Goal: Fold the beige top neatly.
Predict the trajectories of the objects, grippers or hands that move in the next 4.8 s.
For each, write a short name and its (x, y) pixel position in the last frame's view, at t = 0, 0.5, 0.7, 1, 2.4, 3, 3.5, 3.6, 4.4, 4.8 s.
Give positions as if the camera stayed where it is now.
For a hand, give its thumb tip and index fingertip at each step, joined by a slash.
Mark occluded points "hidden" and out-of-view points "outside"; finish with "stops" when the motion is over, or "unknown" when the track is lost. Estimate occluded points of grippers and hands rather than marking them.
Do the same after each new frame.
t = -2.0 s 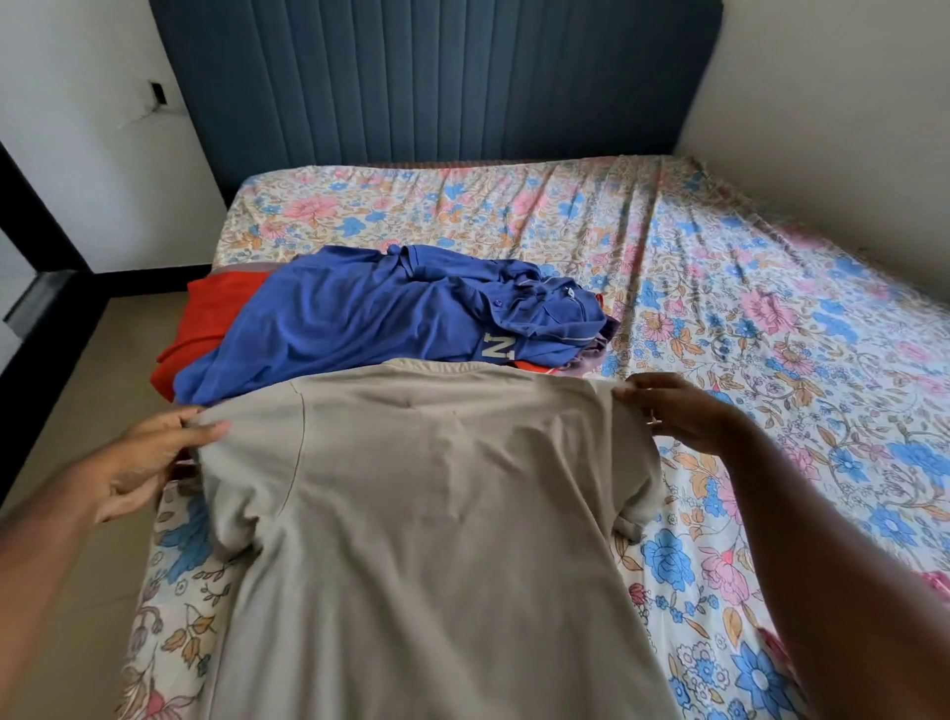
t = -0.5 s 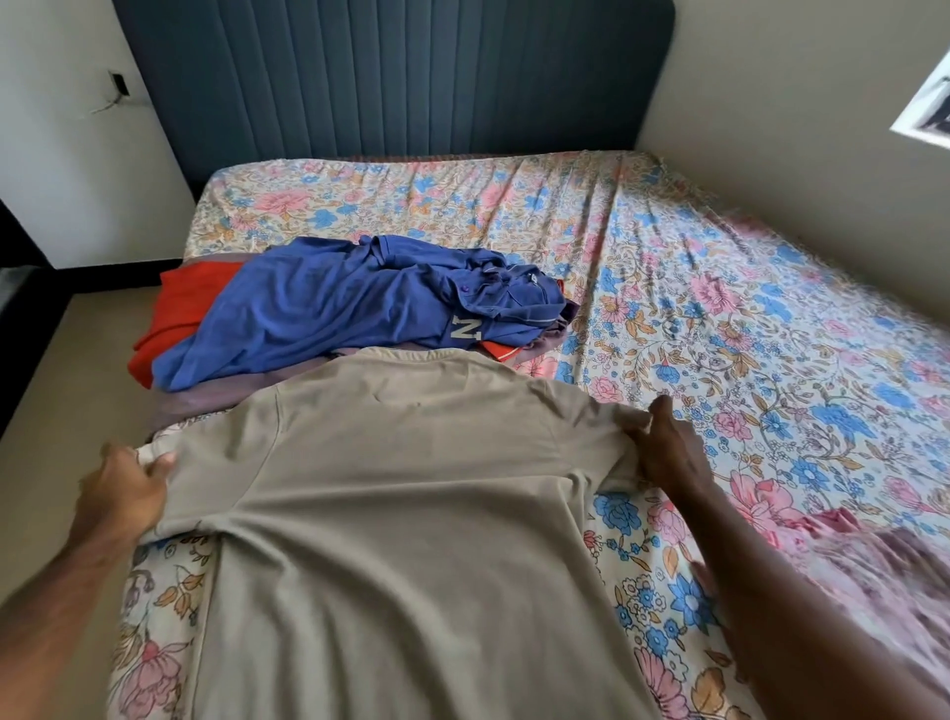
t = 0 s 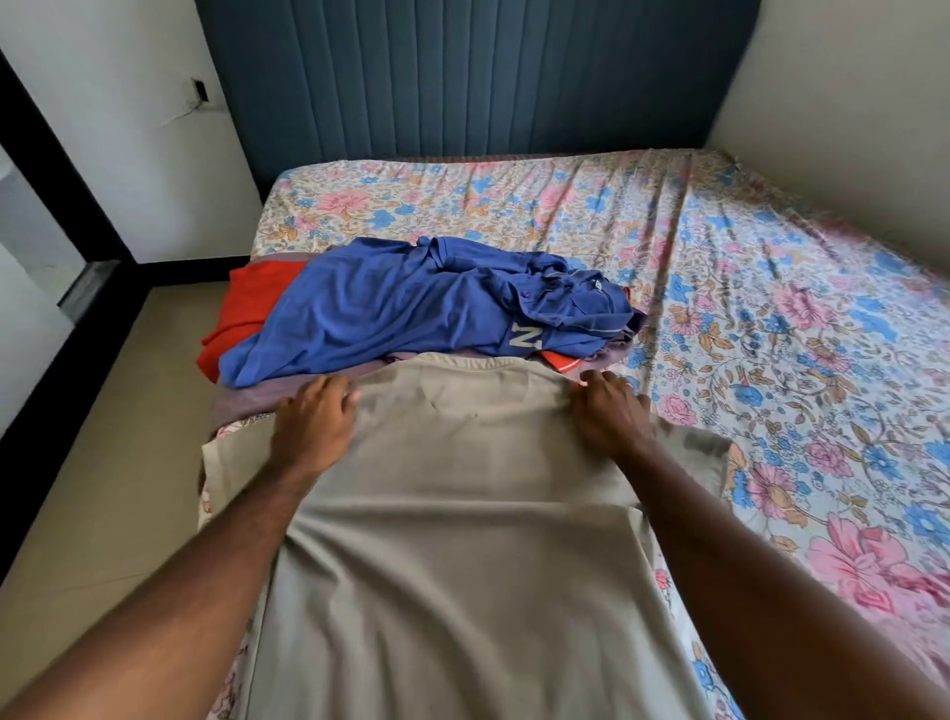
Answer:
beige short-sleeved top: (468, 557) (457, 535) (459, 526) (462, 561) (481, 684) outside outside outside outside outside
left hand: (352, 398)/(344, 392) (354, 365)/(340, 358) (357, 360)/(344, 347) (360, 368)/(336, 360) outside/(230, 693) outside outside outside outside outside
right hand: (575, 386)/(582, 385) (572, 359)/(572, 360) (560, 355)/(564, 356) (556, 359)/(565, 361) outside outside outside outside outside outside

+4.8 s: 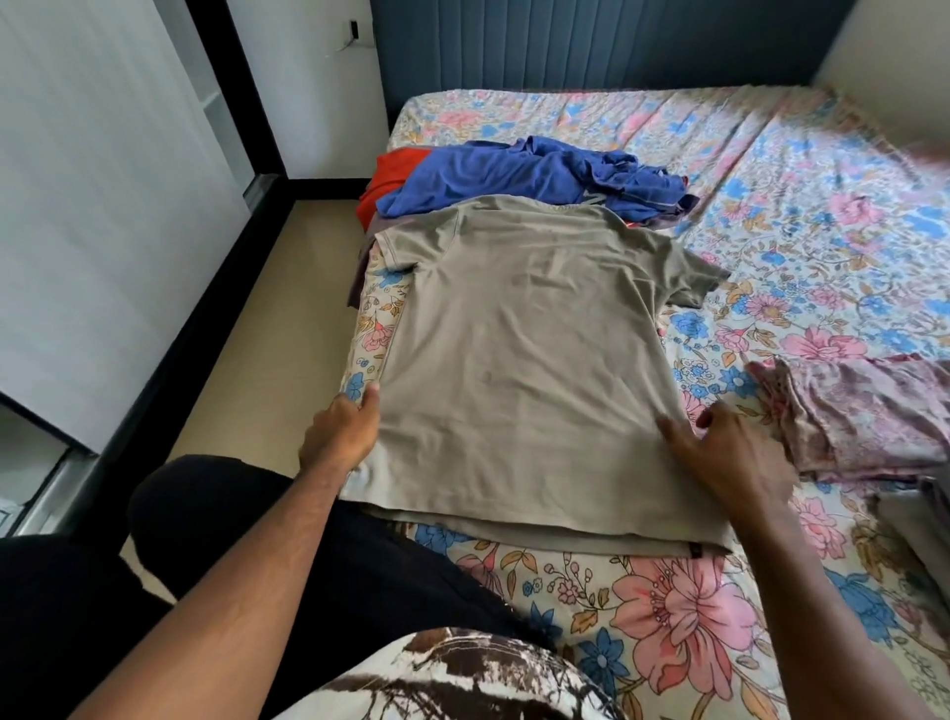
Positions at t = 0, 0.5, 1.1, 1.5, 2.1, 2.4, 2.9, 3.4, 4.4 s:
beige short-sleeved top: (527, 353) (504, 347) (531, 309) (568, 295) (545, 343) (543, 337) (530, 330) (539, 340) (569, 356)
left hand: (373, 380)/(358, 417) (392, 350)/(370, 368) (390, 328)/(383, 339) (445, 308)/(441, 314) (493, 347)/(492, 337) (495, 358)/(495, 337) (497, 356)/(505, 334) (496, 353)/(505, 338) (411, 434)/(422, 392)
right hand: (662, 414)/(707, 427) (519, 275)/(503, 264) (397, 261)/(399, 243) (494, 210)/(487, 228) (549, 267)/(552, 252) (519, 225)/(538, 204) (495, 210)/(500, 209) (535, 258)/(549, 258) (497, 354)/(491, 345)

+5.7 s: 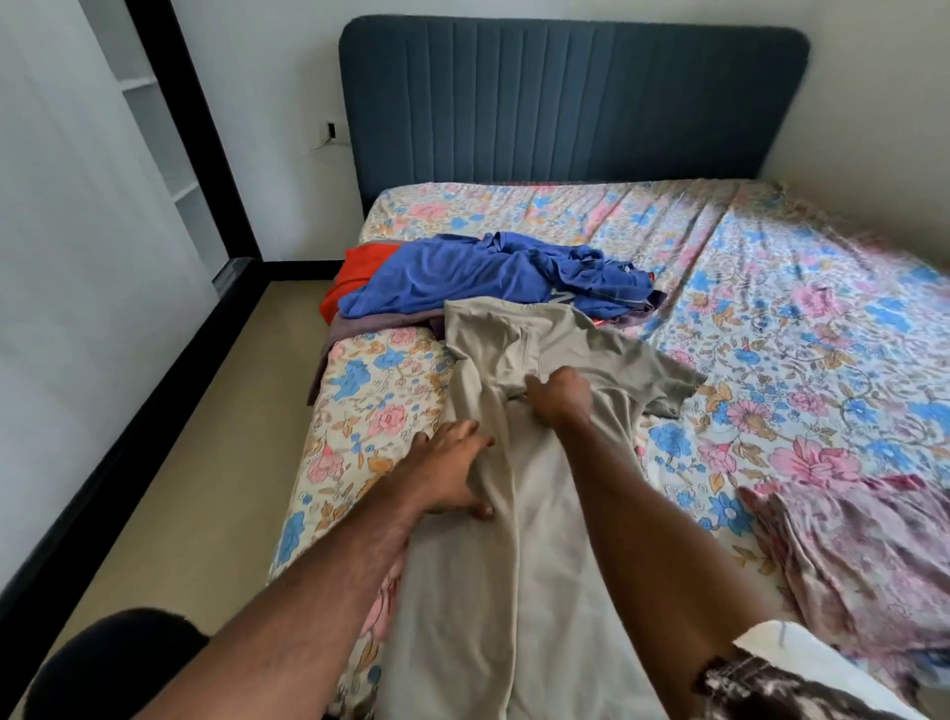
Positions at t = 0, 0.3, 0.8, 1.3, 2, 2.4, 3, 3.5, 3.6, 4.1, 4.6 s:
beige short-sleeved top: (531, 497) (535, 482) (554, 470) (546, 452) (491, 446) (504, 483) (517, 504) (518, 491) (501, 495) (487, 501) (491, 472)
left hand: (493, 512)/(490, 430) (522, 499)/(511, 423) (542, 432)/(530, 395) (538, 406)/(526, 377) (477, 388)/(483, 393) (523, 427)/(511, 443) (537, 446)/(527, 448) (530, 535)/(489, 497) (516, 561)/(483, 527) (345, 633)/(438, 621) (419, 536)/(425, 540)
right hand: (533, 376)/(555, 382) (541, 378)/(546, 377) (670, 371)/(699, 396) (653, 301)/(647, 312) (502, 386)/(504, 386) (525, 531)/(552, 499) (558, 596)/(556, 587) (478, 679)/(465, 613) (472, 706)/(445, 657) outside/(507, 664) (571, 540)/(555, 537)

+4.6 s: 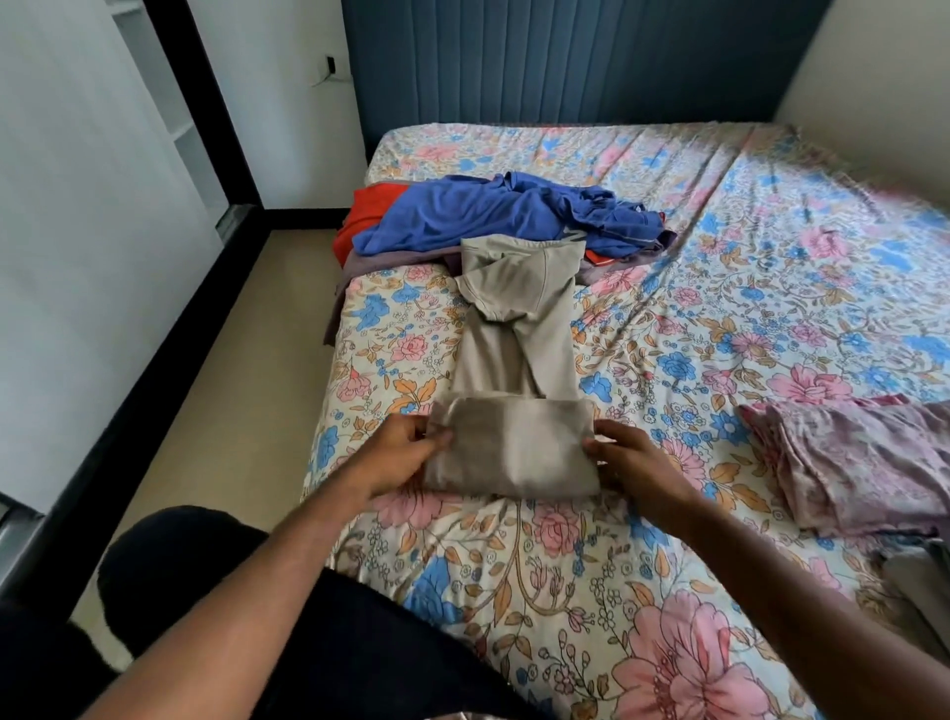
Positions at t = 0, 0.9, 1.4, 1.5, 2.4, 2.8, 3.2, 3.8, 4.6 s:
beige short-sleeved top: (514, 386) (513, 376) (513, 379) (515, 378) (498, 419) (504, 382) (511, 367) (511, 384) (517, 372)
left hand: (448, 441)/(454, 446) (437, 411)/(430, 416) (440, 504)/(442, 465) (437, 489)/(440, 464) (400, 371)/(409, 388) (435, 311)/(431, 314) (463, 277)/(451, 272) (455, 297)/(444, 315) (495, 342)/(476, 327)
right hand: (587, 444)/(572, 443) (592, 417)/(612, 425) (587, 492)/(579, 466) (593, 475)/(581, 465) (599, 406)/(588, 424) (590, 326)/(586, 338) (578, 284)/(578, 296) (570, 310)/(585, 316) (551, 324)/(572, 341)

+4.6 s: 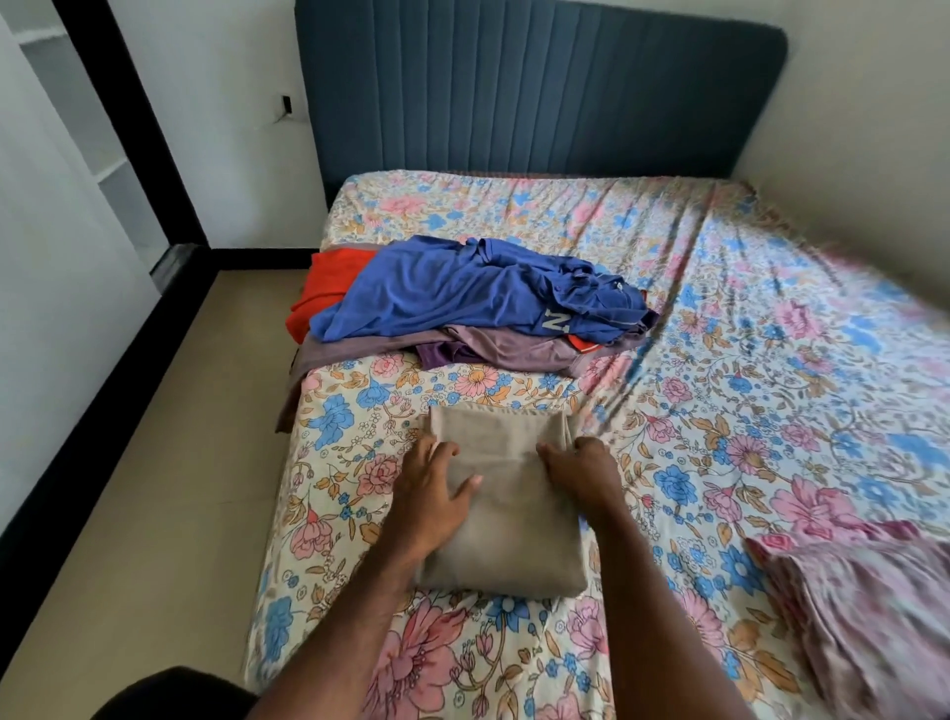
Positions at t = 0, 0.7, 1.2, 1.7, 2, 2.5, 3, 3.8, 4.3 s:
beige short-sleeved top: (505, 502) (632, 462) (488, 583) (496, 569) (495, 570) (498, 575) (501, 575) (499, 575) (687, 476)
left hand: (480, 473)/(457, 447) (498, 456)/(534, 472) (391, 480)/(389, 532) (432, 516)/(408, 547) (412, 524)/(417, 519) (422, 550)/(402, 509) (423, 551)/(423, 550) (445, 510)/(437, 500) (671, 406)/(650, 407)
right hand: (541, 441)/(563, 455) (544, 416)/(537, 379) (453, 498)/(447, 496) (545, 508)/(558, 543) (530, 497)/(545, 519) (552, 515)/(552, 526) (554, 517)/(550, 521) (565, 509)/(557, 521) (794, 467)/(799, 484)

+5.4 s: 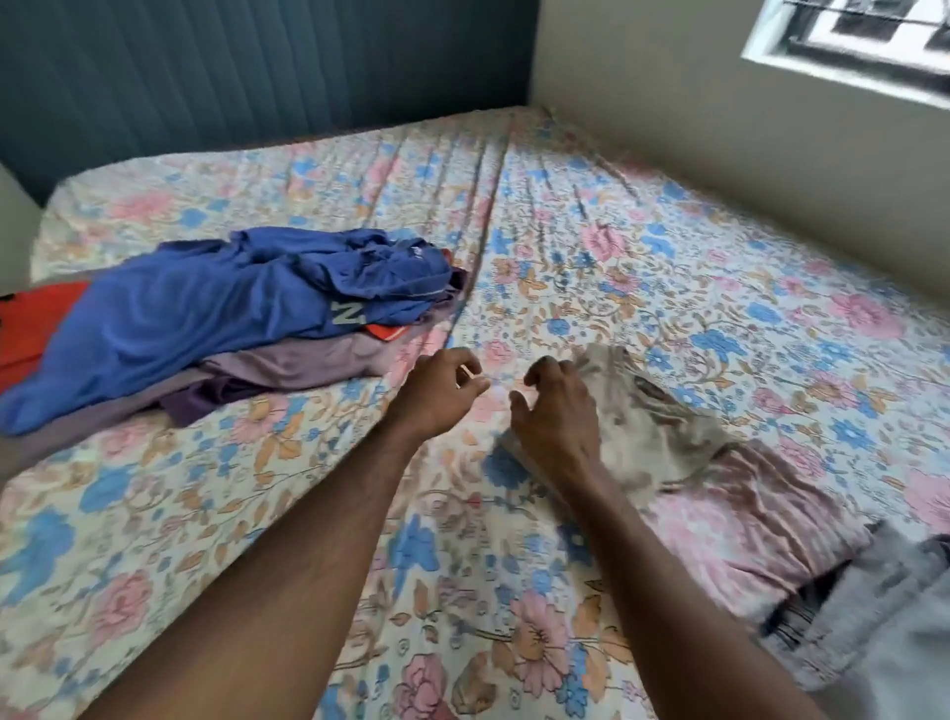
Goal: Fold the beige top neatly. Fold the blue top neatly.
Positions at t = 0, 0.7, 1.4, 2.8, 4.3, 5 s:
blue top: (223, 304) (244, 298) (261, 387) (311, 603) (280, 642) (303, 627)
left hand: (492, 379)/(484, 377) (255, 343)/(255, 353) (304, 493)/(311, 433) (321, 719)/outside outside outside
right hand: (516, 391)/(530, 380) (383, 295)/(379, 258) (369, 533)/(363, 531) (429, 682)/(434, 694) outside outside

